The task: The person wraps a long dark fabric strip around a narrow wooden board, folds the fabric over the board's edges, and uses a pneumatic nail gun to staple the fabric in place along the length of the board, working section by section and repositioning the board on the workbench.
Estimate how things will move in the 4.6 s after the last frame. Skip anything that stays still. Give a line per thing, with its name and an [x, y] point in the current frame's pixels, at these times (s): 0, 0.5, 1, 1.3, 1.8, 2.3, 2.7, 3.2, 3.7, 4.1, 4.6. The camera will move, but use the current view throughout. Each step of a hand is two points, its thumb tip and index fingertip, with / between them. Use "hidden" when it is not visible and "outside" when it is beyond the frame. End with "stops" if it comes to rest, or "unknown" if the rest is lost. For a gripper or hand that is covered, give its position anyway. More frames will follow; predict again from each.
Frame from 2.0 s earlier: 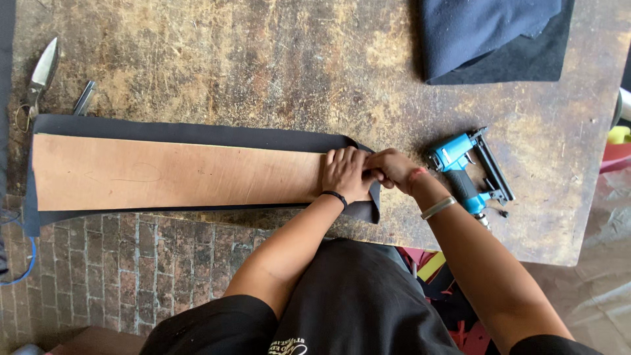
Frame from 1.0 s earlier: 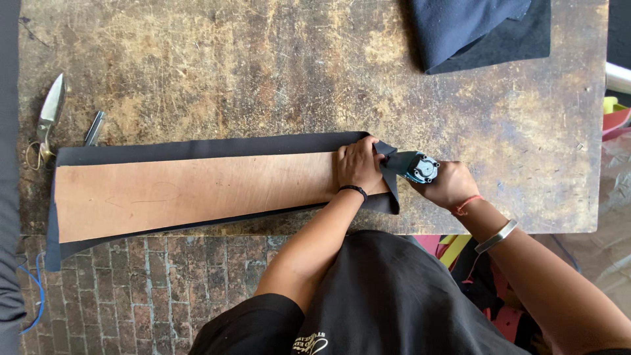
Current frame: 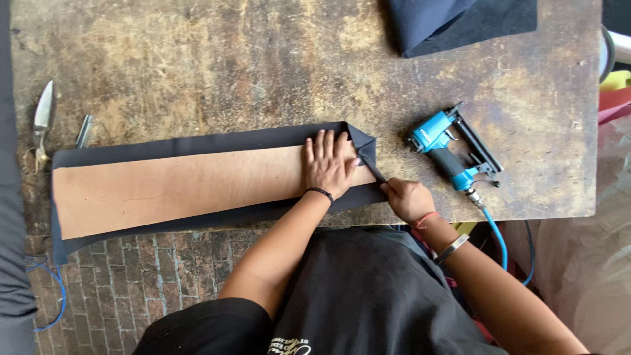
wooden board wrapped in dark fabric: [209, 184] [201, 183] [202, 185] [203, 184] [201, 184] [196, 182] [187, 168] [234, 155] [313, 161] [323, 158] [282, 181]
blue pneumatic staple gun: [449, 146] [449, 146] [449, 146] [444, 143] [394, 191] [399, 170] [376, 158] [260, 168] [254, 159] [231, 154] [195, 175]
left hand: [356, 158]/[341, 131] [355, 168]/[342, 141] [370, 186]/[342, 129] [363, 189]/[343, 129] [356, 192]/[346, 138] [358, 190]/[348, 132] [268, 153]/[242, 125] [110, 183]/[51, 184] [196, 164]/[158, 151] [171, 204]/[165, 181] [171, 212]/[177, 200]
right hand: [383, 186]/[391, 192] [355, 199]/[363, 204] [360, 201]/[363, 198] [429, 167]/[453, 128] [398, 205]/[402, 188] [402, 188]/[421, 186] [370, 175]/[390, 183] [264, 187]/[281, 174] [257, 179]/[274, 168] [237, 173]/[251, 162] [203, 189]/[219, 179]

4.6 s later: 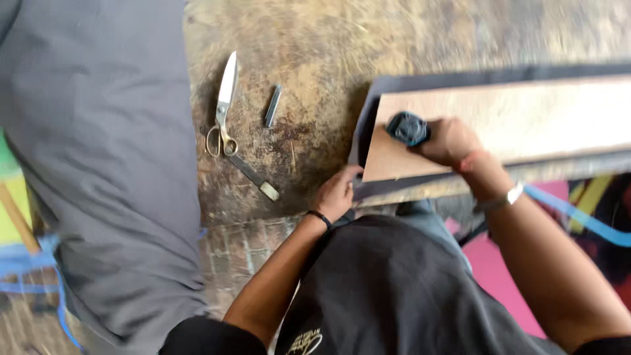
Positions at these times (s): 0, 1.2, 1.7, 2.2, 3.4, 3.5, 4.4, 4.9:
wooden board wrapped in dark fabric: [527, 120] [548, 132] [540, 131] [545, 129] [570, 96] [568, 96] [555, 94] [590, 111]
blue pneumatic staple gun: [410, 130] [417, 139] [416, 196] [422, 196] [502, 86] [502, 86] [502, 86] [516, 97]
left hand: [352, 185]/[360, 170] [388, 163]/[391, 168] [397, 169]/[393, 153] [402, 151]/[398, 144] [374, 98]/[361, 95] [377, 104]/[363, 93] [385, 104]/[395, 115] [419, 110]/[397, 119]
right hand: [411, 147]/[421, 136] [417, 153]/[428, 146] [408, 212]/[418, 209] [412, 206]/[428, 206] [355, 86]/[382, 109] [360, 86]/[383, 110] [393, 92]/[399, 113] [481, 117]/[490, 114]

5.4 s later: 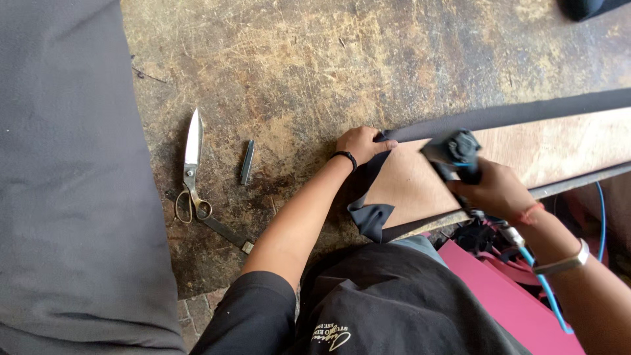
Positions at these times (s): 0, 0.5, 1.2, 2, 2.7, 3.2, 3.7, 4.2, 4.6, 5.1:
wooden board wrapped in dark fabric: [527, 156] [537, 156] [508, 134] [501, 141] [505, 132] [528, 130] [515, 144] [505, 152] [527, 141] [517, 143]
blue pneumatic staple gun: [458, 163] [410, 157] [445, 141] [445, 141] [445, 141] [446, 118] [365, 172] [402, 128] [459, 136] [459, 136]
left hand: [401, 147]/[372, 149] [397, 143]/[377, 149] [334, 188]/[340, 187] [344, 195]/[335, 186] [341, 190]/[344, 192] [342, 161]/[344, 166] [348, 161]/[345, 162] [352, 172]/[351, 174] [345, 158]/[347, 150] [330, 142]/[349, 137]
right hand: [452, 188]/[468, 175] [413, 183]/[424, 183] [418, 168]/[407, 155] [358, 196]/[345, 192] [364, 189]/[361, 189] [445, 141]/[455, 97] [383, 174]/[392, 170] [421, 145]/[412, 117] [444, 152]/[441, 136] [359, 154]/[367, 166]

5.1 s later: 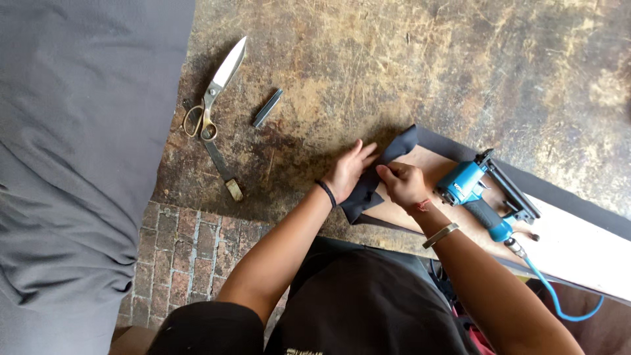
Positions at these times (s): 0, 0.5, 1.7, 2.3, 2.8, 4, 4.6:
wooden board wrapped in dark fabric: [532, 229] [545, 229] [542, 215] [538, 216] [529, 222] [521, 224] [531, 247]
blue pneumatic staple gun: [480, 195] [480, 195] [398, 142] [373, 162] [384, 158] [433, 174] [446, 195]
left hand: [357, 140]/[377, 145] [406, 204]/[380, 158] [401, 177]/[400, 148] [403, 176]/[402, 157] [400, 183]/[401, 161] [346, 193]/[337, 167] [362, 216]/[382, 184]
right hand: [377, 164]/[380, 180] [402, 181]/[402, 180] [412, 157]/[421, 162] [396, 175]/[407, 176] [400, 180]/[397, 163] [341, 195]/[343, 190] [442, 220]/[464, 199]

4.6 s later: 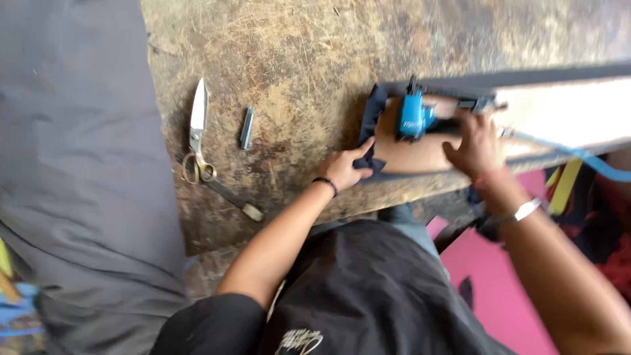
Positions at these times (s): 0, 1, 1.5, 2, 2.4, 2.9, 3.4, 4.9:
wooden board wrapped in dark fabric: [537, 118] [516, 132] [518, 141] [559, 134] [515, 108] [497, 78] [486, 83] [495, 92]
blue pneumatic staple gun: [434, 114] [399, 208] [400, 216] [451, 215] [438, 205] [407, 139] [403, 134] [361, 127]
left hand: [372, 176]/[374, 138] [374, 176]/[382, 142] [375, 171]/[384, 139] [401, 107]/[388, 114] [353, 122]/[349, 128] [329, 124]/[331, 132] [334, 133]/[331, 125] [347, 138]/[346, 125]
right hand: [444, 140]/[452, 110] [386, 226]/[390, 223] [387, 229]/[392, 230] [430, 223]/[433, 232] [426, 219]/[440, 222] [404, 161]/[403, 127] [329, 137]/[320, 123] [360, 144]/[370, 150]

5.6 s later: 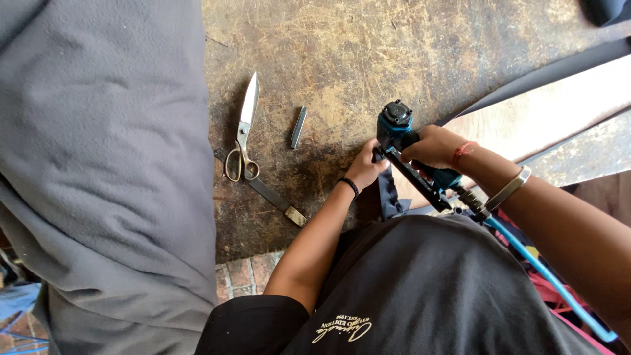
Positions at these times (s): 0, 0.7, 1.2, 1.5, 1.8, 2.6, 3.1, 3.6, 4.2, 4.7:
wooden board wrapped in dark fabric: [527, 120] [461, 150] [488, 148] [495, 143] [494, 140] [510, 135] [487, 140] [477, 144] [459, 149] [459, 147]
blue pneumatic staple gun: [406, 141] [568, 182] outside outside outside outside outside outside outside outside
left hand: [392, 158]/[381, 133] [318, 159]/[310, 137] [537, 130]/[548, 114] [580, 119]/[585, 103] [588, 120]/[586, 88] [588, 131]/[592, 86] [586, 133]/[588, 91] [593, 113]/[583, 93] [586, 110]/[580, 92] [549, 85]/[556, 63]
right hand: [402, 157]/[412, 163] [545, 192]/[544, 195] outside outside [603, 129]/[583, 131] [603, 142]/[600, 152] [571, 118]/[575, 128] [626, 143]/outside [614, 145]/[620, 149] outside

